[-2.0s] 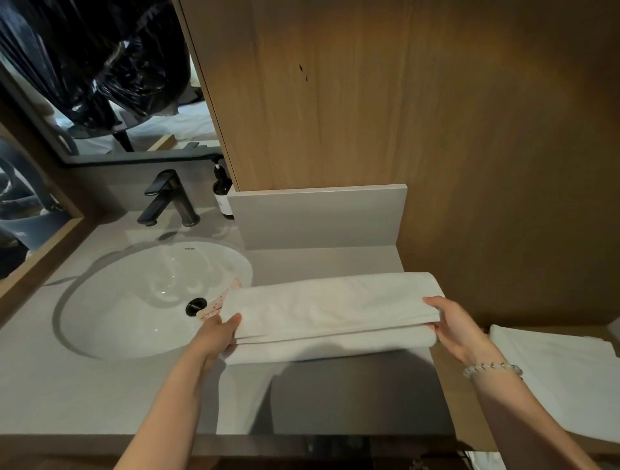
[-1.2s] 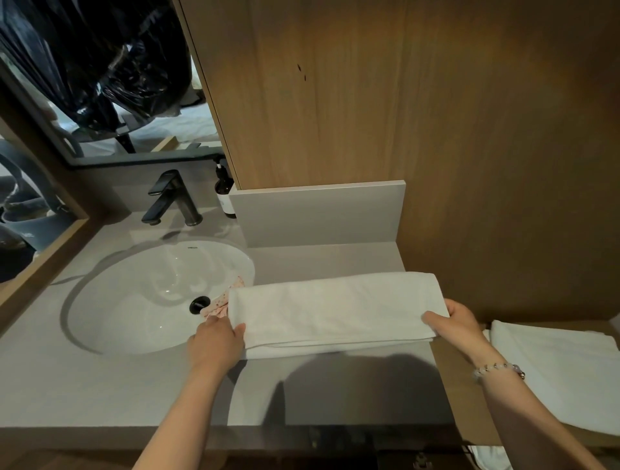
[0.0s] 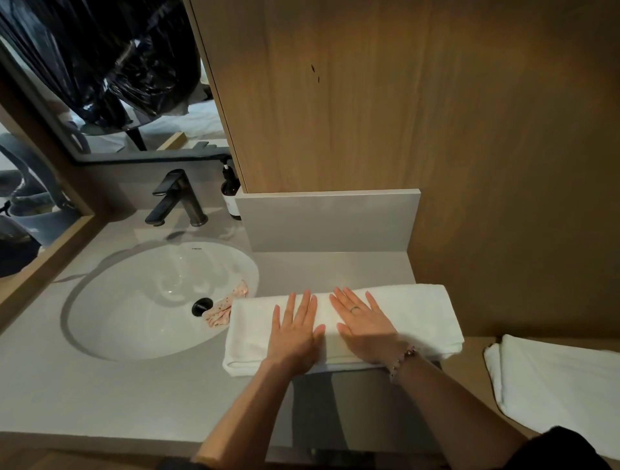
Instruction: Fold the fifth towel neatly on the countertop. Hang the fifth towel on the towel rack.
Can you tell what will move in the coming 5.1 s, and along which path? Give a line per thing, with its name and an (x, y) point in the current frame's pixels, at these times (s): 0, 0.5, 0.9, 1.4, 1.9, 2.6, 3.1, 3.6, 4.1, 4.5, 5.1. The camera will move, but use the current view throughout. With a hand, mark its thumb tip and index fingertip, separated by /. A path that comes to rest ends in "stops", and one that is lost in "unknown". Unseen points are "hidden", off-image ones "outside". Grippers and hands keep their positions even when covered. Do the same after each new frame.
folded white towel: (339, 328) (342, 328) (341, 328) (346, 330) (340, 327) (323, 230) (370, 207) outside hidden hidden hidden
left hand: (322, 320)/(313, 290) (302, 319)/(273, 291) (272, 321)/(240, 297) (253, 337)/(213, 330) (249, 338)/(237, 337) (298, 224)/(296, 221) (324, 175)/(324, 170) outside unknown
right hand: (334, 310)/(335, 299) (366, 311)/(373, 279) (381, 297)/(411, 273) (315, 305)/(318, 285) (307, 300)/(317, 297) (325, 174)/(325, 175) (413, 133)/(403, 127) unknown

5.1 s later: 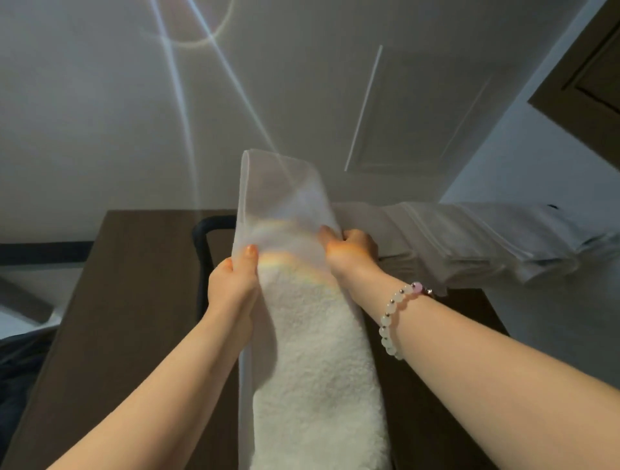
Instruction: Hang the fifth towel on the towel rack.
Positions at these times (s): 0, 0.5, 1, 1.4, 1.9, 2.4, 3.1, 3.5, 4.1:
folded white towel: (302, 310) (286, 286) (286, 268) (279, 264) (277, 245) (274, 244) (254, 258) (251, 256) (245, 257)
left hand: (250, 241)/(256, 255) (246, 214)/(238, 230) (252, 229)/(248, 240) (246, 236)/(240, 248) (252, 236)/(244, 247) (245, 252)/(238, 259) (219, 267)/(216, 268) (210, 260)/(208, 263) (205, 263)/(203, 265)
right hand: (320, 225)/(321, 248) (300, 244)/(310, 254) (301, 226)/(302, 230) (284, 226)/(290, 233) (294, 245)/(312, 250) (287, 233)/(295, 241) (290, 214)/(281, 217) (291, 202)/(282, 215) (294, 208)/(281, 214)

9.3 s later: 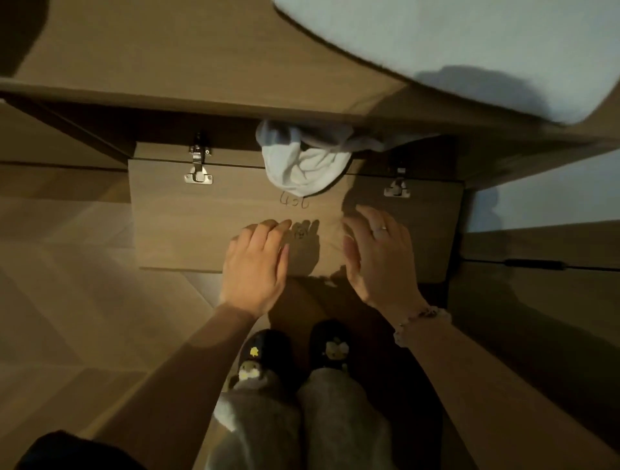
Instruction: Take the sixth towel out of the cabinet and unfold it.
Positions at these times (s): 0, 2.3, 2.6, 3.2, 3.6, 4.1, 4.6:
crumpled white towel: (303, 158) (321, 229) (314, 263) hidden hidden hidden hidden
left hand: (286, 244)/(285, 223) (279, 200)/(279, 199) (244, 209)/(251, 207) unknown

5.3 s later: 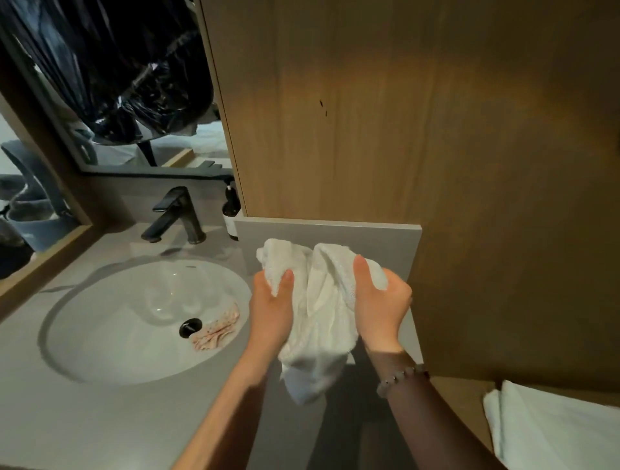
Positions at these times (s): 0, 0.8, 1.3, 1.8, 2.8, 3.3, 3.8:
crumpled white towel: (318, 312) (300, 313) (295, 301) (278, 307) (264, 286) (257, 287) (274, 294)
left hand: (286, 265)/(278, 262) (325, 261)/(329, 257) (284, 245)/(276, 255) (234, 258)/(228, 269) (231, 220)/(241, 226) (214, 224)/(223, 228) (244, 246)/(236, 258)
right hand: (357, 255)/(356, 273) (336, 253)/(330, 270) (324, 251)/(342, 274) (342, 254)/(365, 279) (344, 243)/(374, 265) (369, 260)/(381, 267) (409, 219)/(398, 218)

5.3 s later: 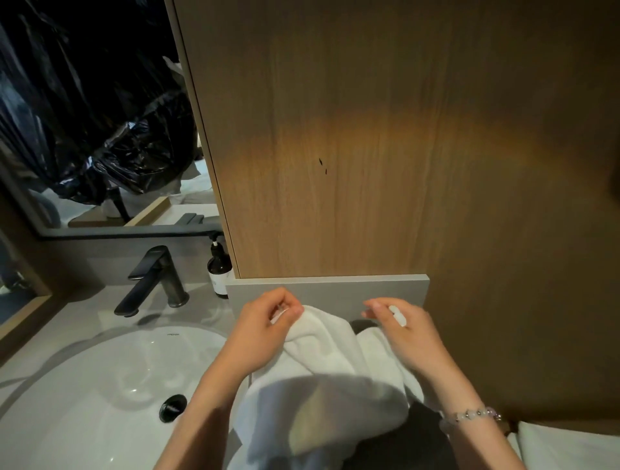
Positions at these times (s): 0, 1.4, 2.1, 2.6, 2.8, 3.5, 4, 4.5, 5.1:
crumpled white towel: (320, 388) (332, 373) (331, 390) (327, 391) (328, 391) (320, 397) (326, 398) (336, 384) (350, 323)
left hand: (298, 305)/(299, 315) (303, 302)/(300, 316) (290, 328)/(291, 321) (279, 318)/(284, 306) (303, 315)/(313, 296) (292, 293)/(270, 259) (303, 299)/(287, 261) (338, 334)/(322, 306) (369, 392)/(375, 376)
right hand: (370, 301)/(362, 303) (366, 318)/(373, 299) (391, 327)/(386, 306) (361, 307)/(375, 308) (344, 300)/(351, 289) (314, 326)/(329, 302) (309, 327)/(322, 304) (346, 289)/(351, 277) (349, 186)/(353, 173)

